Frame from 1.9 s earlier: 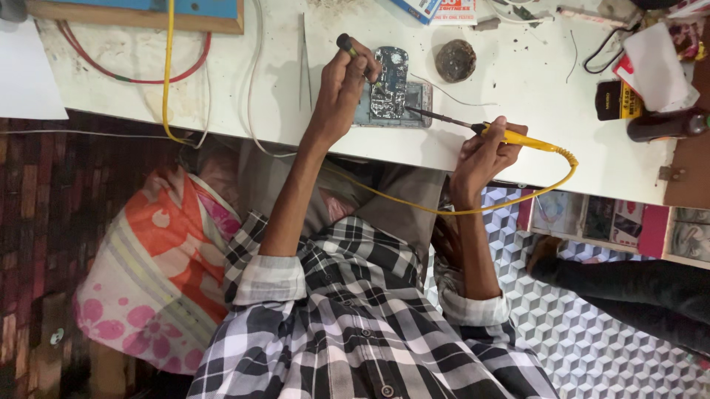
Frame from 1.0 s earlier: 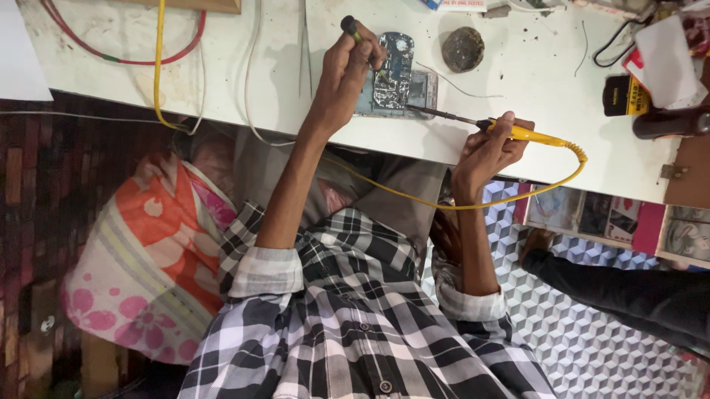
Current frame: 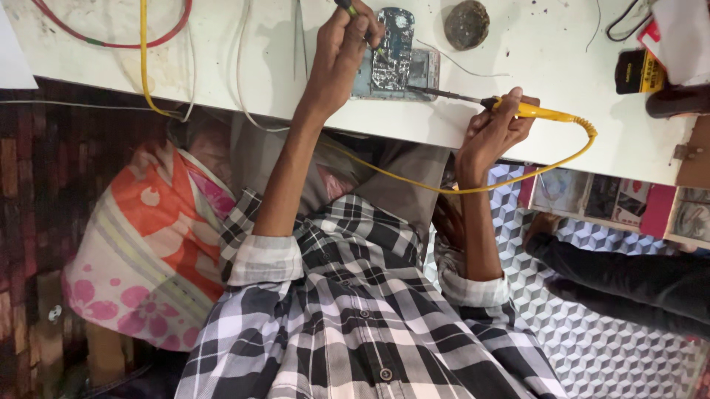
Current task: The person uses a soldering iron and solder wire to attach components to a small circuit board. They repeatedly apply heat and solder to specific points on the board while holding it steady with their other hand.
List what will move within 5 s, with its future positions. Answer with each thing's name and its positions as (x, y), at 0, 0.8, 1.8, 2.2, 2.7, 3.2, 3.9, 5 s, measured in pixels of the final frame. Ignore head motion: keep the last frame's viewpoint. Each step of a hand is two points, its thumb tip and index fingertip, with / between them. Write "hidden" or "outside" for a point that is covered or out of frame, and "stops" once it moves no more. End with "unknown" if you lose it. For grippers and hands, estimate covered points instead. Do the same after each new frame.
yellow soldering iron: (508, 106) (508, 107) (507, 105) (505, 110) (508, 109) (509, 108) (505, 103) (494, 99)
black and green screwdriver: (358, 19) (361, 22) (371, 44) (372, 46) (373, 50) (377, 50) (383, 51) (360, 23)
left hand: (361, 20)/(373, 32) (364, 19)/(372, 33) (360, 22)/(368, 40) (359, 25)/(370, 42) (359, 29)/(369, 45) (358, 50)/(353, 63) (366, 22)/(375, 43) (367, 15)/(374, 30)
right hand: (522, 92)/(508, 104) (520, 92)/(509, 102) (519, 93)/(508, 100) (515, 98)/(507, 108) (517, 98)/(509, 107) (517, 99)/(509, 104) (512, 92)/(503, 97) (499, 85)/(494, 96)

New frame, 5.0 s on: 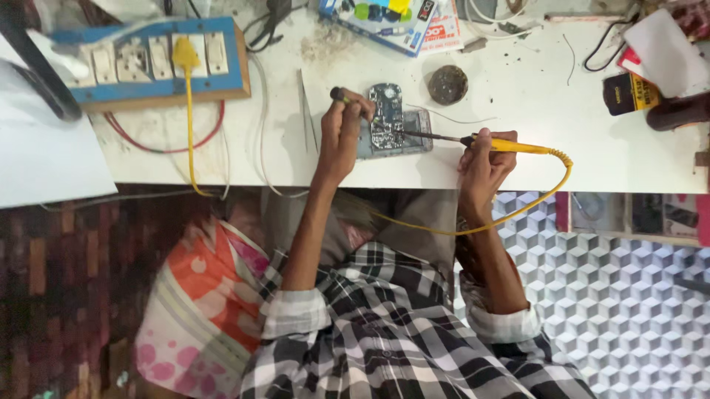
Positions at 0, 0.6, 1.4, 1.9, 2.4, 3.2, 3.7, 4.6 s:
right hand: (487, 130)/(485, 140) (502, 132)/(494, 143) (501, 136)/(495, 145) (502, 137)/(497, 149) (502, 139)/(496, 151) (497, 136)/(492, 145) (488, 138)/(487, 147) (475, 130)/(477, 138)

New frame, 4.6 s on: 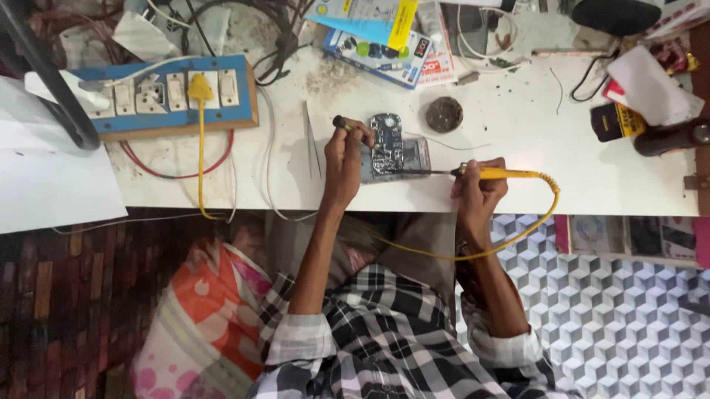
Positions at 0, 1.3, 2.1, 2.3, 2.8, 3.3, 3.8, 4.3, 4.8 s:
yellow soldering iron: (474, 172) (480, 175) (476, 176) (500, 168) (500, 166) (497, 175) (490, 179) stops
black and green screwdriver: (352, 131) (365, 128) (368, 134) (368, 132) (376, 121) (377, 128) stops
left hand: (358, 128)/(367, 135) (370, 127)/(378, 132) (373, 132)/(382, 137) (375, 127)/(384, 128) (382, 123)/(392, 121) (385, 127)/(392, 128) (385, 127)/(391, 130) stops
right hand: (473, 160)/(476, 168) (485, 165)/(485, 172) (478, 170)/(480, 174) (505, 161)/(500, 162) (508, 163)/(499, 162) (508, 167)/(498, 173) (498, 169)/(495, 178) stops

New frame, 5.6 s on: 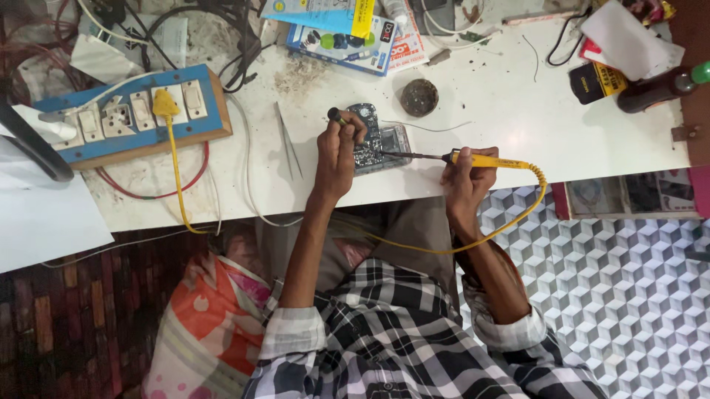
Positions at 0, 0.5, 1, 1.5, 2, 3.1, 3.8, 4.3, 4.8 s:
yellow soldering iron: (464, 160) (459, 157) (460, 160) (462, 160) (462, 160) (444, 127) (468, 126) (485, 138) (471, 151)
black and green screwdriver: (345, 125) (344, 123) (349, 130) (345, 124) (351, 126) (360, 132) (361, 131) (352, 126) (344, 125)
left hand: (350, 120)/(359, 126) (351, 121)/(359, 126) (354, 126)/(360, 127) (352, 121)/(358, 127) (356, 122)/(364, 125) (366, 129)/(373, 134) (366, 129)/(370, 135) (360, 126)/(362, 130) (352, 124)/(358, 126)
right hand: (467, 147)/(469, 156) (459, 150)/(463, 154) (464, 149)/(466, 158) (465, 149)/(466, 159) (468, 148)/(469, 158) (434, 120)/(445, 128) (466, 115)/(468, 126) (496, 125)/(486, 140) (478, 137)/(476, 150)

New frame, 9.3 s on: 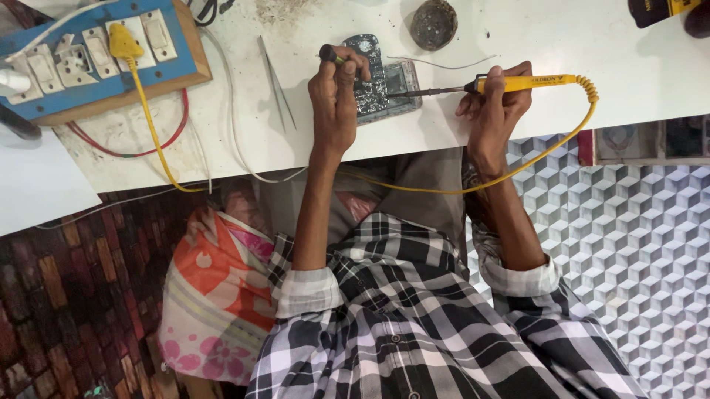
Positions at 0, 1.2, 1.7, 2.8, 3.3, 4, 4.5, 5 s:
yellow soldering iron: (490, 84) (492, 86) (501, 83) (533, 68) (531, 67) (502, 84) stops
black and green screwdriver: (341, 62) (340, 58) (348, 56) (357, 46) (352, 45) (352, 54) (355, 57) (360, 54)
left hand: (350, 60)/(361, 63) (349, 55)/(360, 60) (355, 54)/(368, 63) (366, 42)/(375, 53) (361, 37)/(372, 48) (361, 50)/(372, 58) (362, 52)/(373, 57) (370, 50)/(381, 57)
right hand: (501, 66)/(499, 82) (501, 67)/(502, 84) (503, 65)/(505, 79) (554, 57)/(537, 60) (564, 57)/(532, 60) (510, 70)/(507, 81) (499, 74)/(501, 85) (502, 72)/(508, 84)

